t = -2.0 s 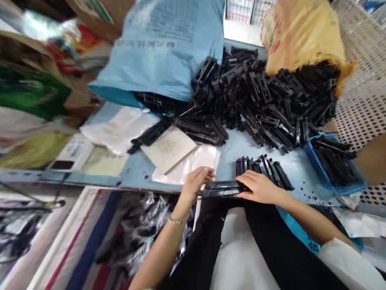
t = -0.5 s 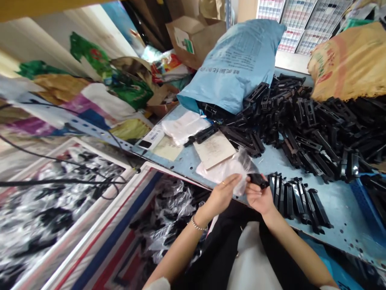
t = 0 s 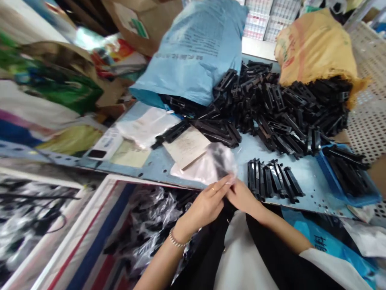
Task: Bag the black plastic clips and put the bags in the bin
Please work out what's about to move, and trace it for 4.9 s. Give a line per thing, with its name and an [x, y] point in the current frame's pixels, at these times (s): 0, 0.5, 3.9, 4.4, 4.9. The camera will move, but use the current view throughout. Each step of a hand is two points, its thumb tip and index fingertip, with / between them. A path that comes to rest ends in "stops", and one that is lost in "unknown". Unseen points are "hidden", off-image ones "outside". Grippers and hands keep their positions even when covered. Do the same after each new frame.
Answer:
black plastic clip: [267, 179] [267, 179] [258, 178] [241, 148] [229, 145]
right hand: [221, 189]/[221, 186] [254, 169]/[245, 171] [263, 189]/[266, 185] [240, 161]/[237, 165] [231, 157]/[232, 159]

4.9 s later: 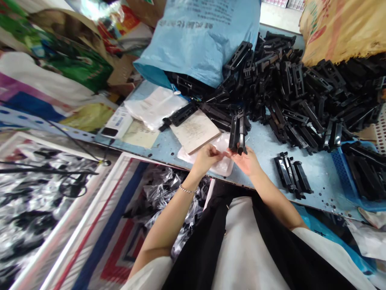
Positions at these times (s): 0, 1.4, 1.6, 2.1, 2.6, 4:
black plastic clip: [238, 133] [175, 201] hidden hidden hidden hidden
black plastic clip: [285, 173] [284, 167] [262, 164] [255, 162] [240, 135] [233, 156]
clear plastic bag: [220, 153] [174, 201] hidden hidden hidden hidden
clear plastic bag: hidden [218, 154] [218, 154] [222, 154] [220, 154] [228, 151]
left hand: [224, 156]/[213, 153] [176, 201]/[179, 195] [207, 171]/[208, 171] [222, 152]/[218, 157] [215, 155]/[217, 154] [220, 173]/[233, 159]
right hand: [239, 146]/[239, 148] [280, 166]/[281, 161] [266, 171]/[261, 167] [263, 170]/[262, 169] [237, 147]/[238, 147] [236, 166]/[235, 167]

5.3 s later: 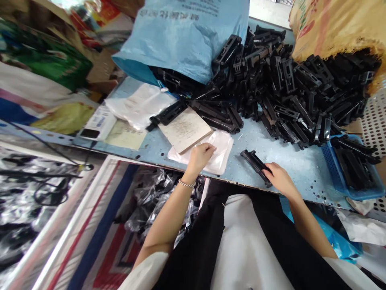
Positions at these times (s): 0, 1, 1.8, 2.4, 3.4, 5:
black plastic clip: [257, 167] [233, 156] hidden hidden hidden hidden
black plastic clip: hidden hidden [232, 117] [240, 152] [249, 164] [270, 159]
black plastic clip: hidden hidden hidden hidden [299, 127] [240, 156]
left hand: [214, 149]/[213, 154] [217, 166]/[229, 156] unknown
right hand: [263, 171]/[262, 170] [231, 162]/[227, 164] [229, 130]/[227, 122] [255, 167]/[253, 155] [284, 129]/[283, 131] [261, 138]/[261, 135]

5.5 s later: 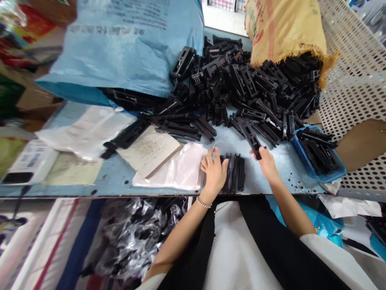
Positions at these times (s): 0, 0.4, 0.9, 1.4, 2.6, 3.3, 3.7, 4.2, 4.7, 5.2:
black plastic clip: [251, 139] [235, 169] [217, 164] [224, 158] [222, 159] [205, 163] [231, 170] stops
black plastic clip: [238, 126] [238, 126] [238, 126] [238, 126] [238, 126] [238, 126] [236, 129] [229, 164] [215, 158] [221, 180]
left hand: [228, 159]/[219, 148] [242, 165]/[240, 154] [223, 157]/[221, 155] [228, 159]/[216, 143] [228, 169]/[217, 147] [210, 157]/[202, 147] [223, 158]/[216, 146] [238, 163]/[234, 156] [221, 161]/[201, 144] [220, 162]/[214, 150]
right hand: [258, 147]/[252, 147] [243, 155]/[243, 151] [221, 187]/[224, 184] [227, 177]/[228, 190] [226, 187]/[228, 191] [225, 156]/[225, 156] [237, 138]/[236, 131] [237, 147]/[236, 149] [226, 177]/[225, 178] [261, 134]/[258, 136]

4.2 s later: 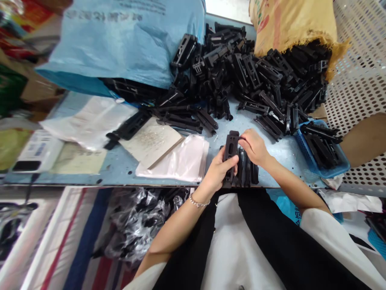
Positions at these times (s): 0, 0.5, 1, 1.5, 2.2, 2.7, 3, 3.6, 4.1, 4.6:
black plastic clip: [230, 156] [216, 151] [222, 173] [222, 173] [222, 173] [222, 173] [222, 173] [222, 173] [222, 173] [223, 162]
black plastic clip: [268, 128] [268, 128] [264, 131] [233, 161] [211, 165] [211, 155] [207, 136] [194, 159] [185, 157] hidden
clear plastic bag: hidden hidden [183, 159] [183, 159] [183, 159] [186, 156] [192, 157] [191, 156] [191, 154] [101, 259]
left hand: [239, 156]/[235, 150] [222, 155]/[202, 137] [221, 156]/[216, 144] [241, 158]/[238, 159] [216, 167]/[216, 162] [196, 161]/[194, 161] [190, 158]/[188, 161] [171, 159]/[181, 148] [200, 189]/[206, 171] [133, 228]/[131, 235]
right hand: [238, 140]/[237, 143] [227, 170]/[226, 172] [263, 128]/[260, 130] [246, 149]/[246, 148] [219, 189]/[223, 195] [222, 174]/[220, 161] [216, 147]/[213, 150] [208, 161]/[203, 177] [193, 181]/[194, 174] [221, 148]/[213, 152]

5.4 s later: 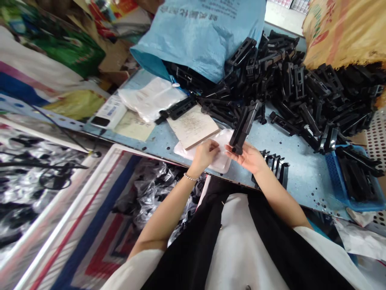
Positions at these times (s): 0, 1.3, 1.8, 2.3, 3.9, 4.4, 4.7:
black plastic clip: hidden [258, 169] [250, 140] [240, 127] [191, 185] hidden hidden
black plastic clip: [243, 127] [140, 202] hidden hidden hidden hidden hidden
clear plastic bag: [220, 150] [128, 203] hidden hidden hidden hidden hidden
clear plastic bag: hidden [215, 150] [221, 147] [221, 150] [189, 176] hidden hidden
left hand: [218, 148]/[218, 148] [150, 198]/[150, 199] [225, 150]/[225, 151] [217, 147]/[219, 147] [181, 192]/[189, 184] unknown
right hand: [238, 144]/[236, 142] [264, 155]/[252, 153] [257, 149]/[254, 144] [233, 141]/[235, 141] [251, 167]/[244, 161] [231, 175]/[224, 168] [243, 171]/[237, 165]

